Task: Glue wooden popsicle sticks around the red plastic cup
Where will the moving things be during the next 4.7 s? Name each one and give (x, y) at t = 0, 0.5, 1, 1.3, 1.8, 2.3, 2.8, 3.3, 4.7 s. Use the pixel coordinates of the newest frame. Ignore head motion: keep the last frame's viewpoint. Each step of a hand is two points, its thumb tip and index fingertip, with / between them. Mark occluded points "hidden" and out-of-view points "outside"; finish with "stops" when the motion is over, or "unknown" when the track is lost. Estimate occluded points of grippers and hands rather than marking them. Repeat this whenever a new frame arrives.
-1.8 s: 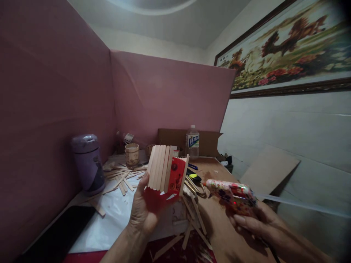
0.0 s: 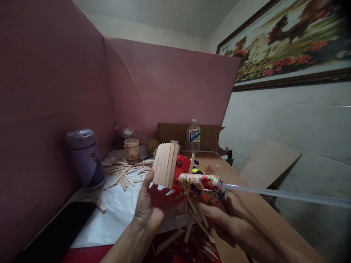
red plastic cup covered with popsicle sticks: (172, 170) (173, 170) (174, 171) (175, 172) (176, 173) (177, 175) (178, 175) (179, 176) (168, 168)
floral hot glue gun: (204, 187) (207, 185) (210, 182) (214, 181) (219, 179) (223, 175) (225, 173) (226, 172) (245, 187)
left hand: (156, 171)/(166, 168) (156, 171)/(167, 168) (158, 171)/(169, 168) (160, 171)/(170, 168) (160, 171)/(171, 168) (162, 172)/(172, 169) (162, 172)/(174, 170) (162, 172)/(175, 171) (152, 166)/(163, 161)
right hand: (195, 206)/(203, 219) (198, 206)/(212, 224) (203, 200)/(201, 211) (205, 196)/(209, 214) (207, 191)/(205, 201) (210, 188)/(220, 216) (214, 185)/(201, 189) (212, 185)/(227, 220) (236, 188)/(234, 191)

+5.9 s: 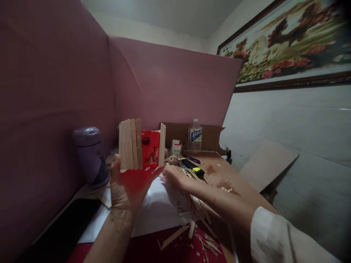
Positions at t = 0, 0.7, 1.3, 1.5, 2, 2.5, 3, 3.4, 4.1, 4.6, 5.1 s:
red plastic cup covered with popsicle sticks: (141, 152) (141, 152) (141, 151) (148, 154) (171, 168) (174, 168) (173, 168) (174, 168) stops
wooden popsicle stick: hidden hidden (175, 170) (189, 172) (197, 172) (185, 166) (182, 169) stops
left hand: (121, 154)/(135, 141) (119, 154)/(137, 143) (119, 154)/(137, 145) (129, 155)/(144, 148) (158, 166)/(168, 164) (158, 167)/(170, 166) (158, 167)/(169, 166) (158, 168)/(168, 166) (159, 168)/(170, 167) stops
right hand: (164, 180)/(167, 181) (161, 179)/(162, 174) (175, 172)/(171, 156) (190, 172)/(182, 154) (202, 151)/(202, 146) (190, 146)/(192, 144) (187, 148)/(188, 145) stops

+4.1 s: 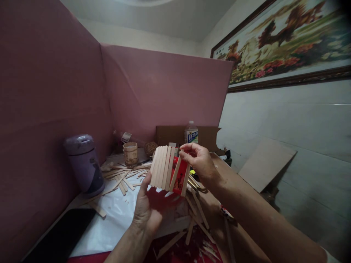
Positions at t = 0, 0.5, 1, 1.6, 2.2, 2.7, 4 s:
wooden popsicle stick: (175, 174) (176, 174) (176, 173) (176, 172) (172, 168) (173, 169) (169, 166)
right hand: (178, 152)/(181, 150) (177, 151)/(179, 150) (177, 150)/(180, 150) (176, 150)/(178, 149) (184, 159)/(181, 151) (180, 176)/(173, 166) (177, 184)/(168, 172)

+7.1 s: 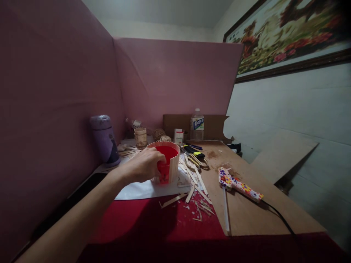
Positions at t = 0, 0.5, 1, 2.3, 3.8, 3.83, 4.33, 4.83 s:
red plastic cup covered with popsicle sticks: (165, 162) (165, 162) (165, 161) (165, 161) (165, 124) (165, 125) (166, 131) (169, 138)
wooden popsicle stick: hidden hidden hidden hidden (168, 125) (167, 126) (172, 131) (175, 138)
left hand: (164, 173)/(161, 171) (158, 160)/(153, 162) (157, 166)/(162, 164) (158, 141)/(155, 136) (151, 126)/(164, 119) (151, 127)/(163, 120) (149, 133)/(152, 132) unknown

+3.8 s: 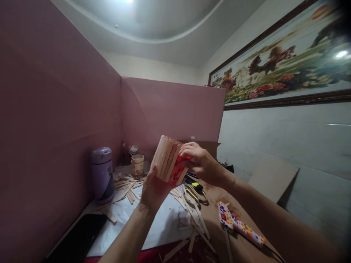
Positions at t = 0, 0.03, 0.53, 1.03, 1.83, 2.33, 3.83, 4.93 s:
red plastic cup covered with popsicle sticks: (170, 162) (170, 163) (170, 168) (173, 175) (167, 171) (165, 169) (172, 177) (172, 178)
floral hot glue gun: (231, 219) (231, 219) (231, 219) (231, 219) (231, 219) (231, 219) hidden (192, 192)
wooden popsicle stick: (173, 164) (173, 165) (176, 169) (179, 176) (171, 172) (169, 170) (171, 174) (171, 174)
left hand: (157, 163)/(168, 155) (157, 164)/(167, 156) (153, 169)/(154, 164) unknown
right hand: (181, 163)/(181, 165) (180, 163)/(179, 164) (180, 164)/(181, 166) (183, 170)/(183, 172) (172, 158)/(171, 157) (167, 159)/(167, 157) unknown

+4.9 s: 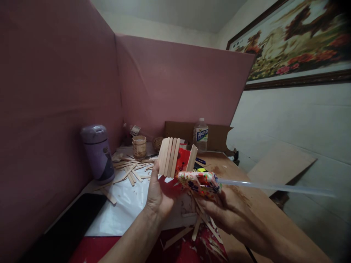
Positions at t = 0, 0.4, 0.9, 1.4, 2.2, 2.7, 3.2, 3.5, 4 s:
red plastic cup covered with popsicle sticks: (176, 163) (176, 163) (177, 163) (178, 164) (181, 165) (183, 166) (184, 168) stops
floral hot glue gun: (201, 183) (201, 183) (201, 181) (205, 179) (210, 175) (215, 171) (219, 167) (221, 166) (222, 165)
wooden popsicle stick: (175, 159) (175, 159) (176, 159) (178, 160) (180, 162) (182, 163) (184, 165) stops
left hand: (160, 162)/(174, 161) (160, 162)/(174, 162) (161, 162)/(174, 162) (162, 162)/(174, 162) (165, 163)/(176, 164) (167, 164)/(177, 164) (167, 164)/(180, 166) stops
right hand: (197, 199)/(187, 190) (195, 198)/(181, 190) (195, 194)/(190, 205) (197, 192)/(206, 207) (203, 187)/(217, 209) (206, 183)/(208, 199) (210, 180)/(221, 205) (212, 181)/(223, 206) (214, 177)/(222, 204)

